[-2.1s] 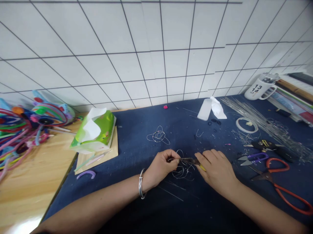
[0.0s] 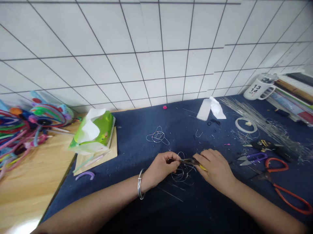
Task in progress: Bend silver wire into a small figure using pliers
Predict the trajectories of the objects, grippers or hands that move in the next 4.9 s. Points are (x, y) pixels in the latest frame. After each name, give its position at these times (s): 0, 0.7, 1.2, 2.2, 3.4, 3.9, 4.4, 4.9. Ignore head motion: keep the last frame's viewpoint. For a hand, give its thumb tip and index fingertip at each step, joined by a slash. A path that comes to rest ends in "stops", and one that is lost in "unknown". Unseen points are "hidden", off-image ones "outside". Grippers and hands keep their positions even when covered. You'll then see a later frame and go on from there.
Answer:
right hand: (197, 164)/(195, 158) (200, 164)/(197, 157) (199, 164)/(197, 157) (198, 164)/(197, 160) (200, 164)/(198, 156) (203, 162)/(199, 155) (204, 163)/(198, 156) unknown

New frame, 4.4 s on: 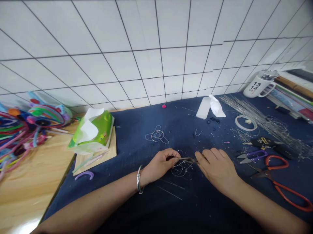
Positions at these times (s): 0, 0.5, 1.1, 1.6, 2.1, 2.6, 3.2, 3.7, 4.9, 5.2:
yellow-handled pliers: (194, 161) (194, 160) (195, 160) (194, 161) (195, 162) (195, 162) (203, 155) (202, 160) (200, 160) (198, 163)
left hand: (178, 158)/(181, 160) (178, 159)/(181, 162) (178, 159)/(181, 161) (179, 159)/(181, 161) (178, 160)/(180, 162) (179, 161)/(181, 163) (179, 158)/(180, 159) (179, 158)/(180, 160) (181, 164)/(181, 166) (180, 160)/(180, 163)

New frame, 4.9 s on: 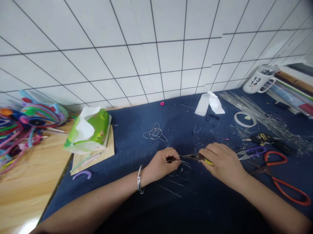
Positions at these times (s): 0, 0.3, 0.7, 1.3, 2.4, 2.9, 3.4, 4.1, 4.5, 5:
yellow-handled pliers: (199, 157) (197, 160) (197, 157) (196, 159) (195, 159) (195, 159) (194, 161) (194, 160) stops
looped silver wire figure: (181, 168) (179, 168) (180, 166) (178, 169) (177, 171) (177, 172) (176, 171) (174, 169) stops
right hand: (203, 159)/(201, 155) (199, 162)/(199, 159) (200, 160)/(200, 158) (198, 161)/(198, 159) (197, 161)/(198, 160) (197, 162)/(197, 160) stops

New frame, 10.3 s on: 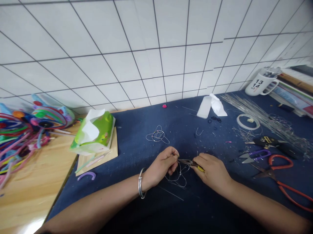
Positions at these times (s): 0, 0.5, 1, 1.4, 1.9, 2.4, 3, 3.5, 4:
right hand: (195, 166)/(197, 167) (195, 164)/(196, 165) (196, 165)/(197, 166) (196, 166)/(198, 167) (195, 165)/(197, 166) (196, 164)/(197, 164) (199, 165)/(200, 164) (198, 165)/(199, 164) (202, 167)/(202, 165)

